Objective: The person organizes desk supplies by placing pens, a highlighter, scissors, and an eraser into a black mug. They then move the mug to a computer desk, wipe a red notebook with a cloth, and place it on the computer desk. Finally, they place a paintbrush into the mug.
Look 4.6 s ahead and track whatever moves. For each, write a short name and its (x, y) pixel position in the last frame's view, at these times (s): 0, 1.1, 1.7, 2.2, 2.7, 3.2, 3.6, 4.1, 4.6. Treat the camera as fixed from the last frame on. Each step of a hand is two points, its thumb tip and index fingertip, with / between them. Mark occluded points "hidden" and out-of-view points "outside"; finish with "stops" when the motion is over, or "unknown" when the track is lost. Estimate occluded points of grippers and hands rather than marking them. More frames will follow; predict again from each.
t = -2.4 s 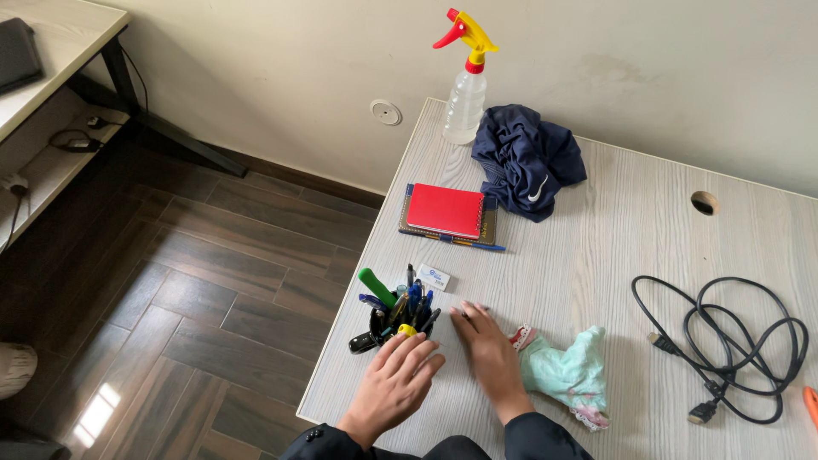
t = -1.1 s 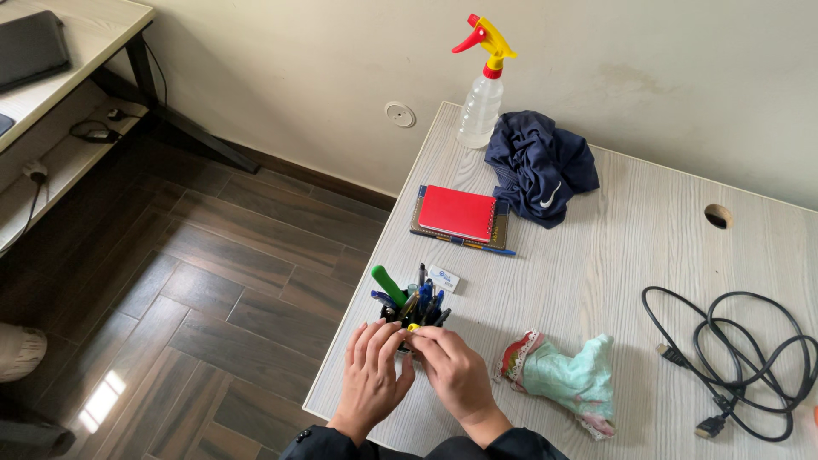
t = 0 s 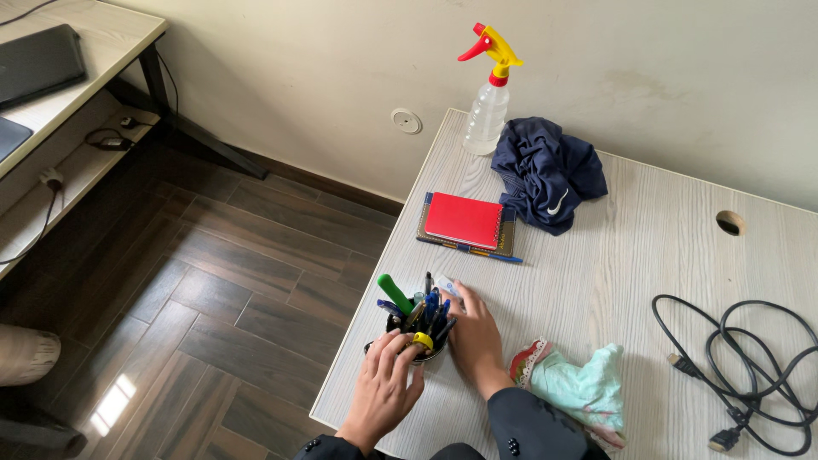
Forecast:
white eraser: (446, 285) (460, 344) (414, 334) (410, 337) (409, 336) (411, 337) (416, 330) (423, 330) (444, 324)
left hand: (419, 368)/(416, 343) (428, 351)/(411, 306) (380, 348)/(403, 304) (399, 357)/(400, 335) (403, 362)/(403, 343) (398, 341)/(381, 319) (406, 350)/(398, 335) (405, 354)/(401, 338) (428, 346)/(420, 332)
right hand: (454, 319)/(446, 288) (479, 347)/(479, 336) (407, 342)/(417, 337) (420, 347)/(422, 320) (423, 337)/(434, 322) (423, 338)/(451, 296) (422, 345)/(433, 327) (427, 342)/(436, 332) (453, 336)/(466, 329)

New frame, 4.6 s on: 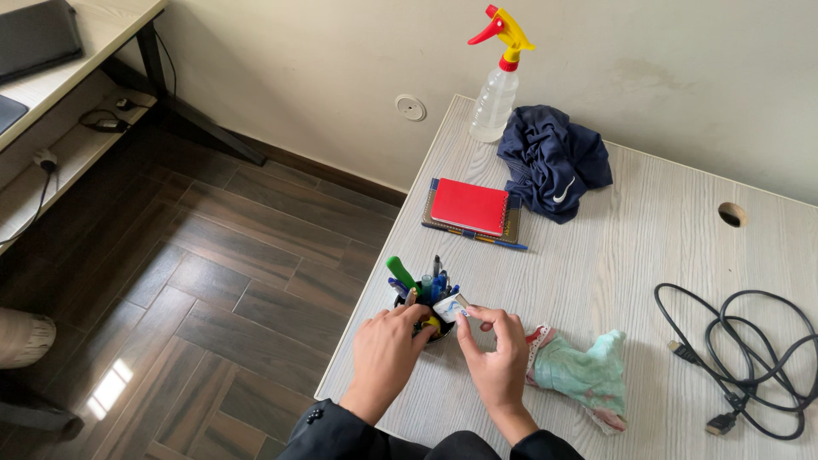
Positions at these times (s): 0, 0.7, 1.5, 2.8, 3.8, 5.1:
white eraser: (450, 307) (433, 321) (437, 321) (424, 322) stops
yellow highlighter: (433, 322) (414, 315) (420, 317) (410, 328) (410, 328) hidden
left hand: (433, 329)/(425, 315) (416, 323)/(400, 315) (421, 330)/(382, 300) (417, 300)/(402, 273) (409, 321)/(397, 282) (412, 347)/(403, 310)
right hand: (458, 320)/(472, 312) (441, 334)/(443, 326) (439, 332)/(469, 298) (422, 295)/(435, 275) (431, 321)/(438, 282) (433, 356)/(443, 305)

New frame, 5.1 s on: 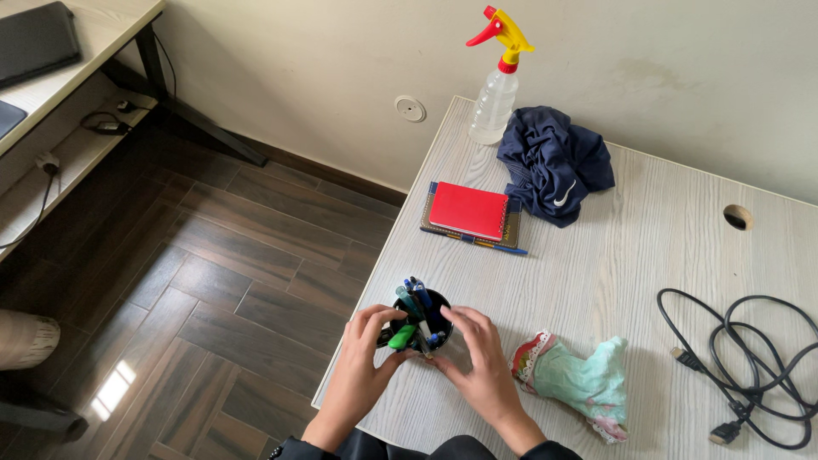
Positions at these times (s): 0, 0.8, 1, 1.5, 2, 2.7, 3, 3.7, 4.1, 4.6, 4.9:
black mug of pens: (421, 325) (424, 321) (427, 326) (423, 331) (369, 351) (128, 393) (58, 384) outside outside outside outside
left hand: (411, 355)/(402, 317) (413, 353)/(387, 322) (418, 359)/(389, 314) (412, 364)/(397, 308) (364, 387)/(333, 332) (142, 433)/(82, 386) (77, 426)/(21, 375) outside outside outside outside
right hand: (433, 363)/(442, 311) (436, 376)/(473, 307) (420, 370)/(458, 295) (416, 366)/(439, 296) (367, 394)/(377, 307) (123, 447)/(135, 347) (49, 437)/(60, 337) outside outside outside outside

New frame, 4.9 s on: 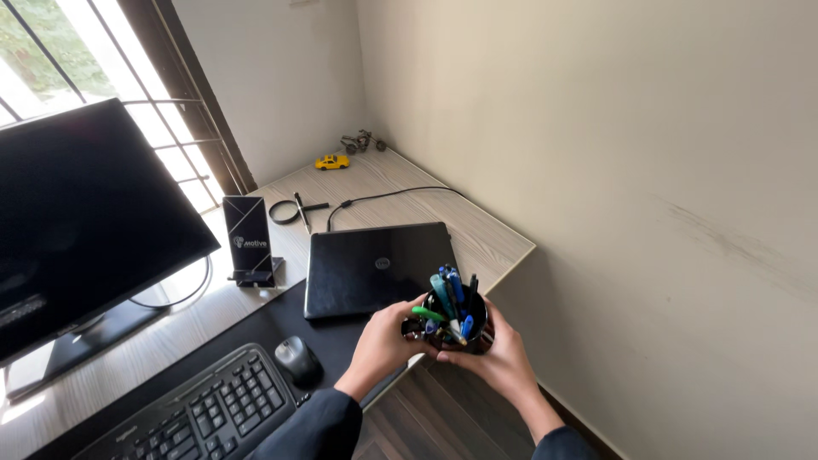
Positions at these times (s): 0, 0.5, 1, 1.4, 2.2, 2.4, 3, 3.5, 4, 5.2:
black mug of pens: (456, 318) (416, 203) (393, 168) (385, 150) (383, 157) (382, 156) (373, 151) (372, 149) (386, 144) (386, 144)
left hand: (433, 354)/(429, 298) (398, 217)/(393, 195) (371, 162)/(366, 149) (364, 137)/(360, 125) (362, 146)/(359, 136) (363, 145)/(360, 126) (359, 141)/(358, 118) (360, 141)/(352, 115) (362, 148)/(349, 121) (440, 250)/(438, 215)
right hand: (441, 356)/(469, 295) (406, 221)/(424, 176) (388, 169)/(396, 137) (378, 147)/(390, 120) (375, 154)/(388, 129) (373, 152)/(390, 120) (374, 145)/(370, 106) (377, 143)/(376, 100) (386, 143)/(392, 100) (483, 260)/(508, 231)

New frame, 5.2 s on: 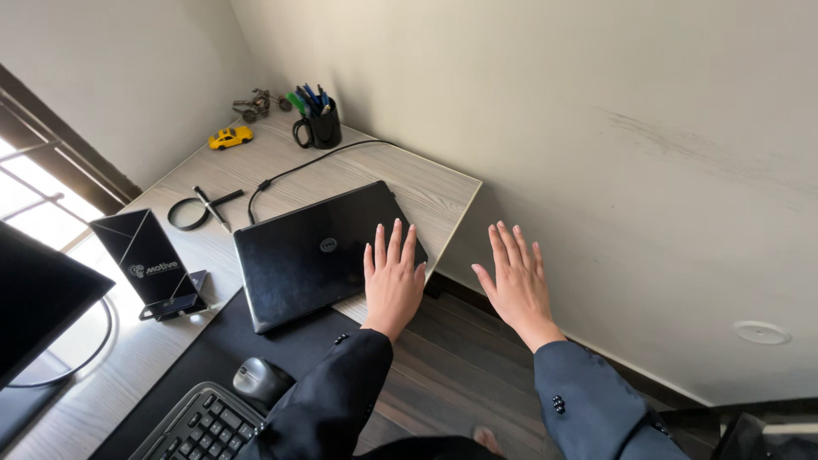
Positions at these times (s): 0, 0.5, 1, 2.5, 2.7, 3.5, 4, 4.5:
left hand: (423, 267)/(409, 227) (540, 337)/(534, 291) outside outside outside outside outside outside
right hand: (476, 266)/(495, 225) (597, 364)/(634, 324) outside outside outside outside outside outside

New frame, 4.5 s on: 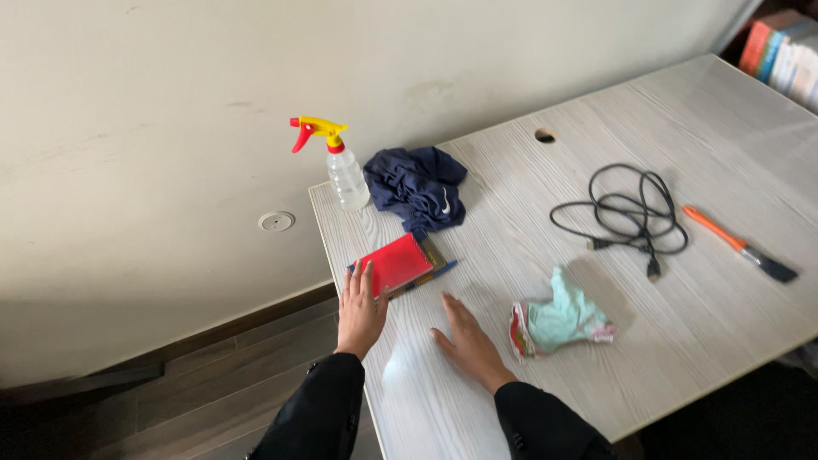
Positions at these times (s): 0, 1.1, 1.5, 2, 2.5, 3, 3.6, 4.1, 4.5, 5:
red spiral notebook: (394, 264) (405, 302) (396, 304) (396, 307) (385, 313) (387, 285) (387, 285) (387, 285) hidden hidden
blue and tan diary with pen: (408, 272) (417, 299) (429, 308) (459, 298) (430, 302) (362, 345) outside outside outside outside
left hand: (386, 289)/(368, 262) (412, 308)/(378, 309) (406, 308)/(373, 320) (401, 312)/(373, 318) (402, 328)/(373, 323) (332, 380)/(337, 369) outside outside outside outside
right hand: (432, 332)/(446, 294) (435, 288)/(442, 278) (441, 301)/(445, 279) (478, 282)/(477, 264) (448, 286)/(443, 267) (372, 325)/(360, 308) outside outside outside outside

